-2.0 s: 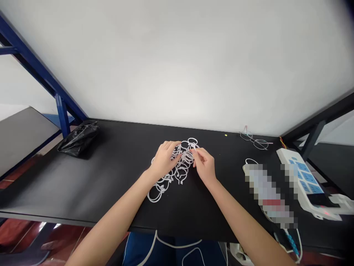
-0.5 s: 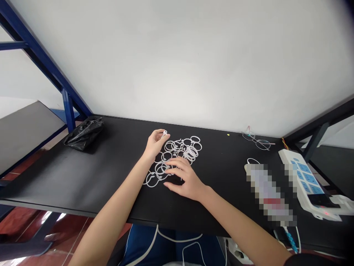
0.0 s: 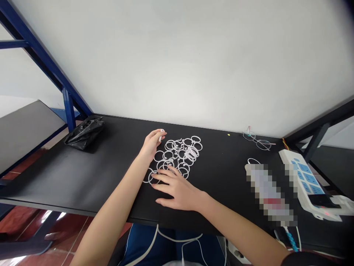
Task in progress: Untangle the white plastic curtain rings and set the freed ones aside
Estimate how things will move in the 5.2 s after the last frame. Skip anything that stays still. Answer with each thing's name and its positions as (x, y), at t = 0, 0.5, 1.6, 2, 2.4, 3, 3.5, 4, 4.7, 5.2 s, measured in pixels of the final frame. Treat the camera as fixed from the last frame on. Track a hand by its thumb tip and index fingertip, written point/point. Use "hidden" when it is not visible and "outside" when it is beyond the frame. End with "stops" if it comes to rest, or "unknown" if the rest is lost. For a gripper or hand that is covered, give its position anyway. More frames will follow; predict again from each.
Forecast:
pile of white curtain rings: (176, 157) (183, 155) (184, 155) (186, 156) (186, 156) (187, 156) stops
white plastic curtain ring: (160, 137) (167, 138) (168, 140) (174, 149) (174, 149) (172, 145) (177, 149) (178, 151) (176, 148) (176, 148)
left hand: (166, 130)/(164, 131) (172, 136)/(171, 135) (175, 141)/(173, 136) (179, 156)/(183, 147) (182, 157)/(183, 146) (178, 145)/(180, 142) (186, 149)/(188, 146) (186, 152)/(186, 151) (184, 147)/(178, 148) (181, 149)/(181, 149)
right hand: (157, 201)/(151, 189) (166, 182)/(166, 185) (194, 148)/(198, 149) (195, 148)/(196, 148) (195, 149)/(195, 148) (189, 152)/(191, 152) (188, 153)/(191, 155) (186, 155)/(187, 155) stops

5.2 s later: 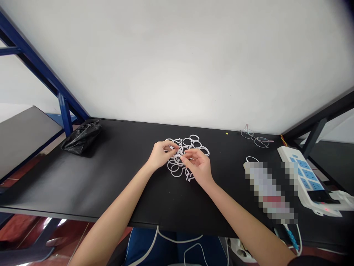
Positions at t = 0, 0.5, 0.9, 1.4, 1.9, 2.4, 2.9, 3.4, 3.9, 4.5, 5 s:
white plastic curtain ring: (173, 149) (172, 149) (168, 141) (168, 141) (167, 143) (178, 150) (182, 155) (183, 155) (185, 161) (182, 159) (181, 160)
left hand: (179, 150)/(178, 150) (172, 149)/(179, 147) (167, 141)/(171, 137) (167, 141)/(171, 137) (167, 142)/(172, 142) (178, 150)/(183, 149) (184, 151)/(185, 150) (185, 151)/(186, 149) (191, 164)/(190, 156) (180, 157)/(181, 160) (178, 157)/(180, 162)
right hand: (182, 158)/(185, 153) (181, 158)/(184, 157) (205, 215)/(192, 213) (184, 198)/(179, 196) (180, 163)/(187, 169) (185, 153)/(180, 158) (181, 158)/(180, 161) (184, 156)/(186, 161) (185, 158)/(189, 163) (184, 162)/(188, 171) (184, 163)/(190, 172)

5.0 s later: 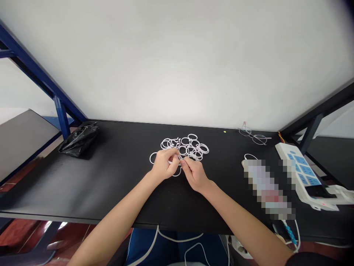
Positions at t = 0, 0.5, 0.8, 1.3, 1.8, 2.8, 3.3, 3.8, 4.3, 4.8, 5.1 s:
white plastic curtain ring: (178, 160) (178, 160) (179, 161) (173, 157) (129, 133) (134, 143) stops
white plastic curtain ring: (154, 157) (154, 157) (154, 157) (154, 157) (154, 157) (154, 157) (161, 154) (163, 152) (167, 150) (175, 155) (176, 156)
left hand: (175, 156)/(177, 161) (177, 158)/(178, 163) (176, 158)/(178, 164) (173, 155)/(174, 160) (128, 130)/(132, 134) (142, 139)/(142, 134) (159, 155)/(167, 152) (162, 153)/(169, 150) (170, 150)/(169, 146) (177, 154)/(177, 153) (177, 152)/(177, 152)
right hand: (182, 162)/(188, 171) (182, 163)/(187, 172) (182, 163)/(187, 172) (183, 162)/(184, 173) (193, 156)/(190, 168) (197, 152)/(193, 162) (196, 152)/(193, 162) (195, 153)/(193, 163) (189, 155)/(188, 160) (181, 159)/(179, 155) (181, 158)/(179, 157)

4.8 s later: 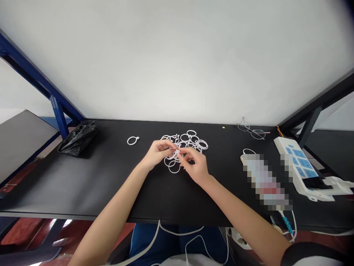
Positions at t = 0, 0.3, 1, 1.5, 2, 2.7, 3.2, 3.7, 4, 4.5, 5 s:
left hand: (176, 151)/(176, 149) (176, 149)/(176, 148) (172, 149)/(175, 157) (173, 147)/(179, 147) (176, 145)/(178, 153) stops
right hand: (180, 155)/(178, 151) (180, 155)/(178, 153) (181, 156)/(179, 159) (181, 156)/(180, 162) (186, 152)/(187, 162) (183, 156)/(185, 163) stops

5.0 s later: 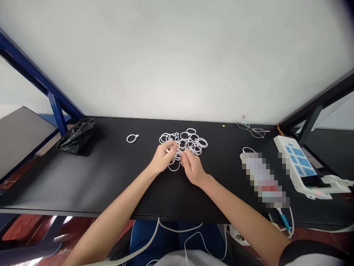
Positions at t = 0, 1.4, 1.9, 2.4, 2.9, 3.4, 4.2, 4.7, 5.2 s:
white plastic curtain ring: (176, 151) (158, 141) (148, 137) (144, 139) (144, 141) (142, 139) (141, 139) (140, 140) (141, 142)
left hand: (177, 146)/(177, 151) (168, 140)/(162, 136) (156, 135)/(148, 136) (151, 136)/(142, 138) (137, 132)/(133, 130) (137, 138)/(137, 137) (139, 138)/(138, 134) (141, 135)/(139, 131) (163, 145)/(166, 143)
right hand: (183, 155)/(185, 163) (192, 156)/(189, 164) stops

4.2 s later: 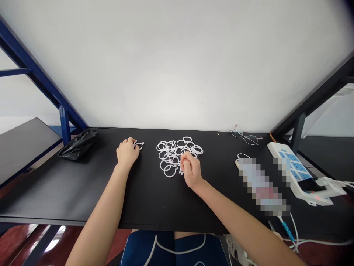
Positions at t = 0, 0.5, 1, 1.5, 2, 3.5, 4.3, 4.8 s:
left hand: (136, 146)/(136, 142) (138, 143)/(137, 139) (159, 151)/(162, 150) (164, 152)/(163, 152) (164, 149)/(162, 150) (170, 153)/(168, 151) (169, 151)/(168, 140) (172, 153)/(172, 143)
right hand: (185, 159)/(183, 167) (185, 159)/(183, 167) (185, 159)/(183, 166) (184, 158)/(183, 166) (185, 159)/(183, 167) (184, 158)/(182, 167) (182, 153)/(180, 146) (180, 153)/(179, 149)

